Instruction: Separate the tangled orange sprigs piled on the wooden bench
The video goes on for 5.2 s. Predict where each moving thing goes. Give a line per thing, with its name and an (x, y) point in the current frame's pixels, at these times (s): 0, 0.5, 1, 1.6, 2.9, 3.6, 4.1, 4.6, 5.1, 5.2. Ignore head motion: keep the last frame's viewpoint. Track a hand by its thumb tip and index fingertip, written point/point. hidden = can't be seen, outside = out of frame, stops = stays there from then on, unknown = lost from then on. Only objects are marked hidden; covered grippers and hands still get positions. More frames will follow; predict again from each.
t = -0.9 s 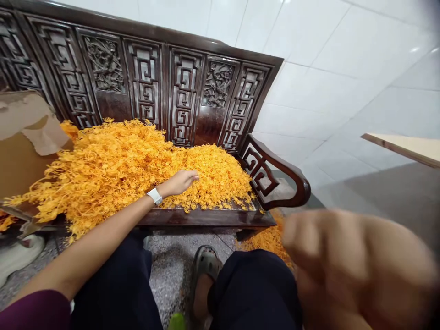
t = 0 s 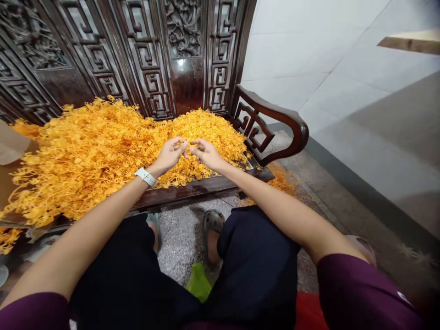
branched orange sprig: (186, 161) (179, 166) (170, 161) (181, 166) (177, 169) (177, 168) (164, 162) (198, 282) (191, 196) (185, 169)
left hand: (192, 144)/(188, 147) (184, 153)/(181, 151) (170, 140)/(170, 141) (184, 142)/(180, 147) (182, 148)/(181, 149) (181, 136)/(179, 140) (163, 126)/(161, 130) (183, 124)/(187, 130) (189, 140)/(192, 153) (186, 125)/(196, 146)
right hand: (187, 149)/(191, 151) (191, 158)/(183, 158) (173, 139)/(181, 144) (181, 148)/(188, 150) (178, 149)/(181, 143) (185, 137)/(184, 143) (162, 165)/(171, 170) (207, 311)/(210, 285) (184, 151)/(190, 157) (210, 119)/(212, 130)

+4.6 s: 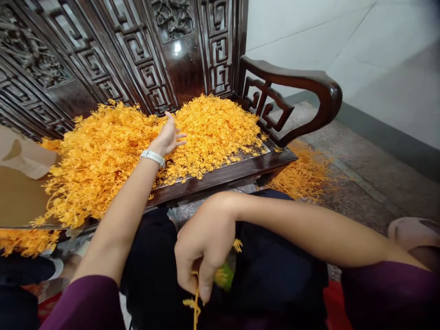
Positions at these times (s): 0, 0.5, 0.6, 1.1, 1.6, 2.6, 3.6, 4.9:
branched orange sprig: (210, 284) (195, 192) (188, 164) (205, 147) (202, 170) (211, 191) (212, 171) (165, 163)
left hand: (183, 115)/(188, 121) (191, 131)/(196, 146) (182, 115)/(198, 137) (200, 128)/(201, 125) (196, 129)/(193, 127) unknown
right hand: (221, 316)/(223, 288) (180, 145)/(188, 151) (207, 103)/(211, 116) (214, 101)/(215, 109) (191, 119)/(199, 125) (185, 136)/(197, 141) (198, 123)/(203, 131) (182, 222)/(187, 219)

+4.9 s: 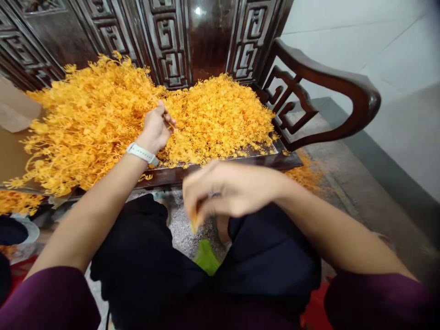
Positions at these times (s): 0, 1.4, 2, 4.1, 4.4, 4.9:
branched orange sprig: (172, 142) (194, 138) (189, 132) (210, 138) (207, 144) (213, 139)
left hand: (170, 93)/(168, 113) (184, 92)/(183, 110) (173, 92)/(173, 110) (207, 120)/(201, 127) (212, 133)/(199, 139) (208, 133)/(194, 139)
right hand: (205, 212)/(212, 209) (206, 131)/(211, 131) (216, 104)/(218, 110) (223, 124)/(227, 123) (224, 124)/(227, 121) (221, 116)/(231, 119)

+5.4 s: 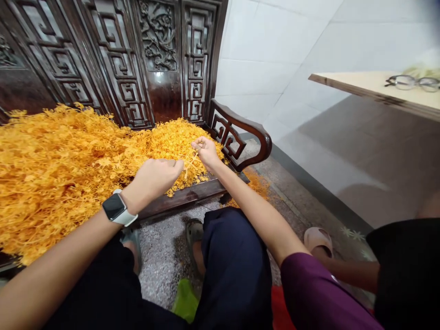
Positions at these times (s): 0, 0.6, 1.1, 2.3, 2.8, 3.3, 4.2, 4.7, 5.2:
branched orange sprig: (186, 171) (156, 164) (128, 149) (150, 170) (153, 170) (163, 174) (134, 174) (156, 174) (166, 176)
left hand: (170, 169)/(173, 172) (141, 154)/(151, 154) (117, 143)/(121, 151) (145, 153)/(145, 161) (148, 152)/(149, 160) (162, 154)/(160, 162) (130, 151)/(130, 159) (157, 152)/(152, 161) (169, 158)/(162, 167)
right hand: (187, 141)/(196, 146) (171, 171)/(179, 179) (208, 159)/(206, 150) (185, 144)/(187, 144) (201, 137)/(200, 143) (180, 148)/(181, 152) (193, 158)/(190, 164) (169, 160)/(172, 155) (167, 155)/(169, 158)

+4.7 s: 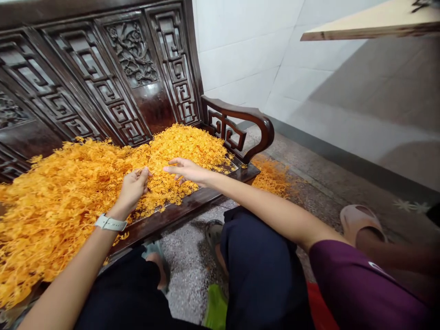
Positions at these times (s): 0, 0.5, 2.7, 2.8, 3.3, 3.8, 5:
branched orange sprig: (155, 187) (164, 188) (151, 194) (156, 196) (164, 200) (173, 200) (149, 194)
left hand: (151, 166)/(150, 175) (162, 169)/(159, 179) (144, 172)/(145, 182) (154, 175)/(150, 187) (167, 178)/(165, 183) (162, 174)/(153, 181) (144, 171)/(137, 178)
right hand: (163, 171)/(167, 165) (159, 167)/(164, 169) (151, 173)/(153, 178) (151, 178)/(155, 179) (161, 183)/(174, 188) (165, 170)/(177, 177) (158, 164)/(154, 177)

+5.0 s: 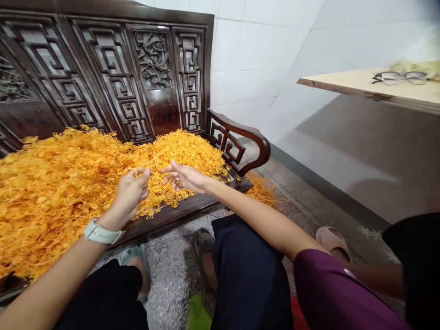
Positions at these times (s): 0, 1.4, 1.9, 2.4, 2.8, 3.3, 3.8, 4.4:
branched orange sprig: (155, 191) (147, 190) (164, 183) (166, 185) (165, 188) (159, 174) (164, 182) (161, 183)
left hand: (156, 168)/(146, 173) (135, 162)/(126, 165) (159, 162)/(150, 169) (174, 168)/(166, 171) (174, 176)/(170, 171) (155, 163)/(153, 155) (168, 169)/(168, 167) (156, 161)/(155, 170)
right hand: (169, 163)/(162, 175) (225, 286)/(237, 293) (173, 165)/(173, 167) (181, 160)/(181, 161) (194, 147)/(196, 150) (172, 171)/(175, 170) (171, 173)/(174, 168) (167, 177)/(173, 178)

